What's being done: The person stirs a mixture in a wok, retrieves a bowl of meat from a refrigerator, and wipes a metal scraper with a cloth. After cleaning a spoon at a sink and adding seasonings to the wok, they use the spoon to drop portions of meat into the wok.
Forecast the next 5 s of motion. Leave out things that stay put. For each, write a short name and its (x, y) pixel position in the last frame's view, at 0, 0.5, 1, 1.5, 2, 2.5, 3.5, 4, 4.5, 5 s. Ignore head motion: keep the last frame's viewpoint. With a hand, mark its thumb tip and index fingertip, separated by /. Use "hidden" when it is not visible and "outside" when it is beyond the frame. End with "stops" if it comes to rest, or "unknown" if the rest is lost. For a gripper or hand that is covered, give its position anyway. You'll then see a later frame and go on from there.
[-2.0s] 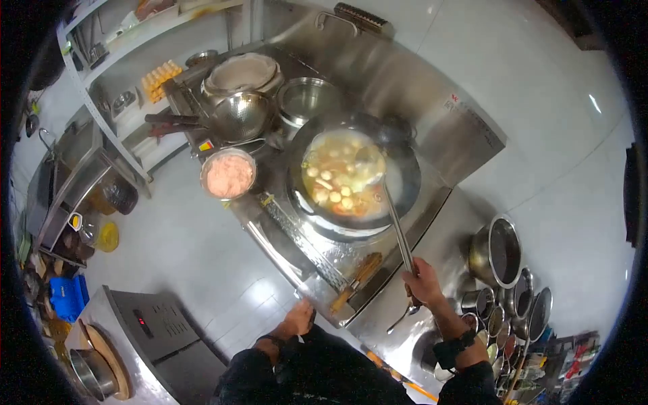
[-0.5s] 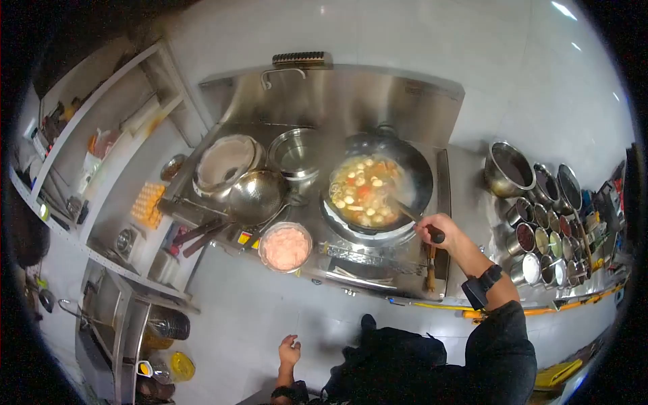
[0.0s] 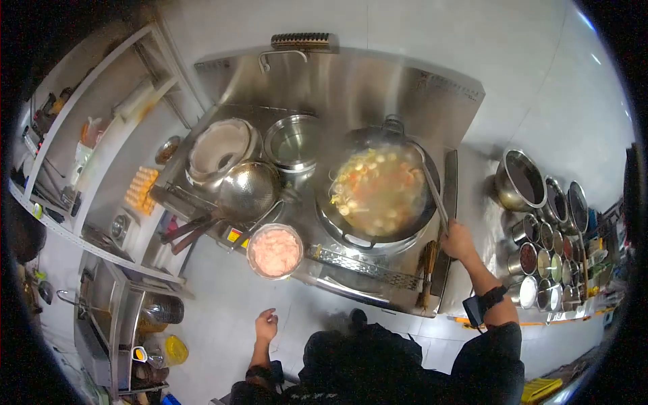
long-handled steel ladle: (433, 190) (395, 229) (426, 201) (405, 235) (431, 186) (323, 148) (305, 203) (310, 234) stops
left hand: (274, 317)/(274, 310) (245, 288)/(246, 283) (238, 271)/(240, 267) (258, 261)/(260, 258) (247, 268)/(249, 264) (207, 250)/(208, 244) (222, 254)/(225, 250) (247, 266)/(252, 265) (245, 265)/(248, 261) (240, 277)/(232, 269)
right hand: (447, 233)/(451, 226) (397, 252)/(394, 249) (416, 248)/(426, 238) (407, 255)/(406, 253) (440, 245)/(443, 226) (301, 188)/(309, 171) (284, 244)/(294, 226) (305, 284)/(314, 270) (445, 300)/(450, 299) (463, 294)/(470, 294)

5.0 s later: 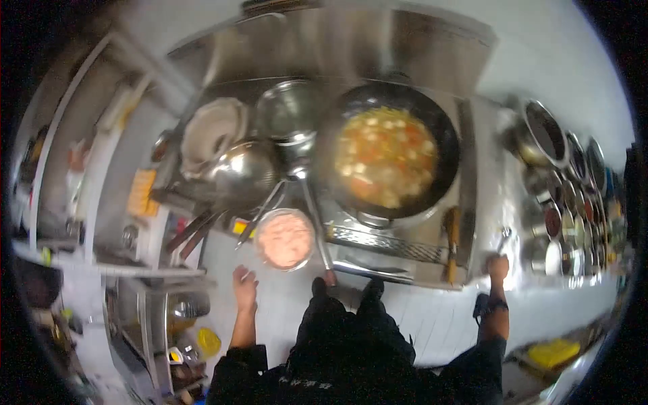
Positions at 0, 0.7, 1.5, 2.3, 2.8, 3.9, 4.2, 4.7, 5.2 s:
small metal spoon: (503, 241) hidden hidden (369, 211) (462, 264) (143, 250) (141, 280) (131, 293) (129, 309)
left hand: (252, 274)/(243, 265) (191, 229)/(189, 222) (183, 246)/(181, 240) (217, 238)/(217, 228) (227, 205)/(259, 201) (158, 338)/(163, 340) (141, 334)/(144, 336) (120, 331)/(120, 331) (119, 331)/(118, 331)
right hand: (488, 260)/(495, 259) (462, 208)/(460, 213) (240, 116)/(243, 113) (410, 238)/(411, 232) (490, 262)/(483, 264) (135, 243)/(135, 246) (138, 266)/(140, 270) (126, 281)/(127, 286) (126, 303)/(126, 305)

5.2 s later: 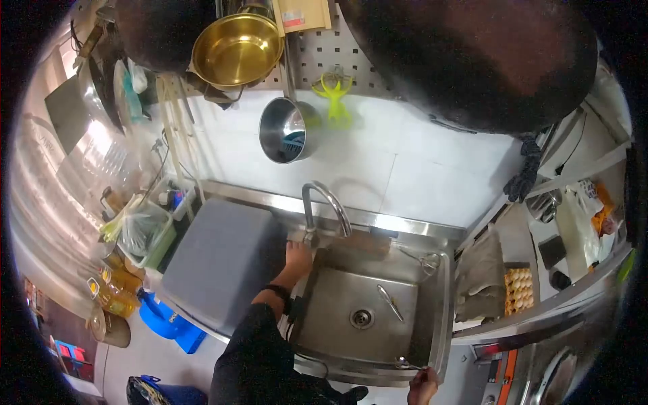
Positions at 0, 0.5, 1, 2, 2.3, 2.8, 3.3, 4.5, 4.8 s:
small metal spoon: (411, 366) (418, 354) (395, 344) (389, 330) (451, 402) hidden hidden hidden hidden
left hand: (310, 261)/(305, 250) (356, 237)/(359, 241) (363, 236)/(365, 241) (321, 252)/(325, 250) (393, 332)/(401, 325) unknown
right hand: (431, 369)/(427, 370) (442, 357)/(433, 360) (419, 345)/(413, 349) (391, 333)/(391, 332) outside/(452, 404) unknown

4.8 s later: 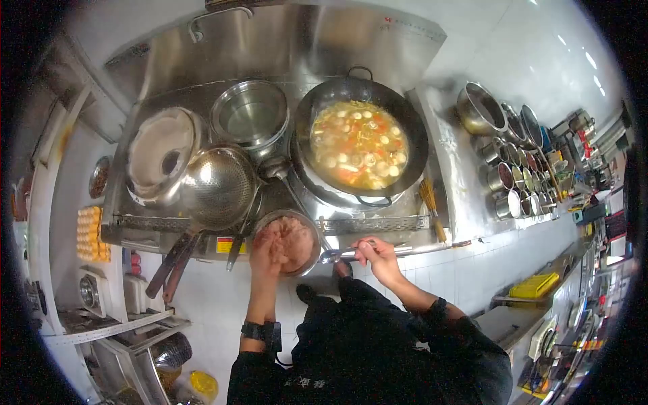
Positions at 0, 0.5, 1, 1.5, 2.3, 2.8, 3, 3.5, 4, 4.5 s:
small metal spoon: (340, 251) (339, 229) (315, 224) (299, 217) (298, 228) (333, 198) (396, 159) (412, 142) (387, 144) (300, 219)
ball of pink minced meat: hidden hidden hidden hidden (283, 234) (315, 198) (380, 156) (407, 143) hidden hidden
left hand: (269, 235)/(272, 229) (277, 239)/(273, 237) (285, 236)/(283, 229) (282, 234)/(281, 228) (290, 232)/(290, 224) (287, 230)/(282, 223) (281, 226)/(279, 222) (284, 239)/(281, 228) (285, 236)/(278, 228) (284, 232)/(281, 228)
right hand: (361, 243)/(354, 246) (362, 214)/(356, 221) (342, 211)/(336, 215) (325, 213)/(320, 213) (316, 222)/(313, 224) (363, 191)/(357, 190) (419, 153)/(411, 155) (417, 139)/(416, 137) (410, 146)/(403, 148) (321, 217)/(315, 215)

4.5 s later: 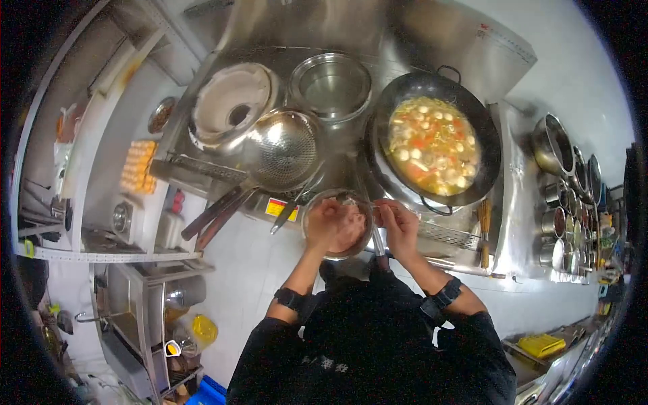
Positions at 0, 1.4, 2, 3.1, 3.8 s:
small metal spoon: (362, 204) (488, 147) (483, 125) (370, 201) (366, 201)
ball of pink minced meat: (330, 211) (483, 146) hidden hidden hidden
left hand: (340, 211)/(339, 206) (353, 230)/(350, 208) (348, 234)/(341, 210) (343, 211)/(337, 201) (339, 204)/(339, 200)
right hand: (384, 207)/(378, 203) (495, 147)/(493, 146) (497, 137)/(495, 133) (396, 212)/(390, 206) (395, 210)/(388, 205)

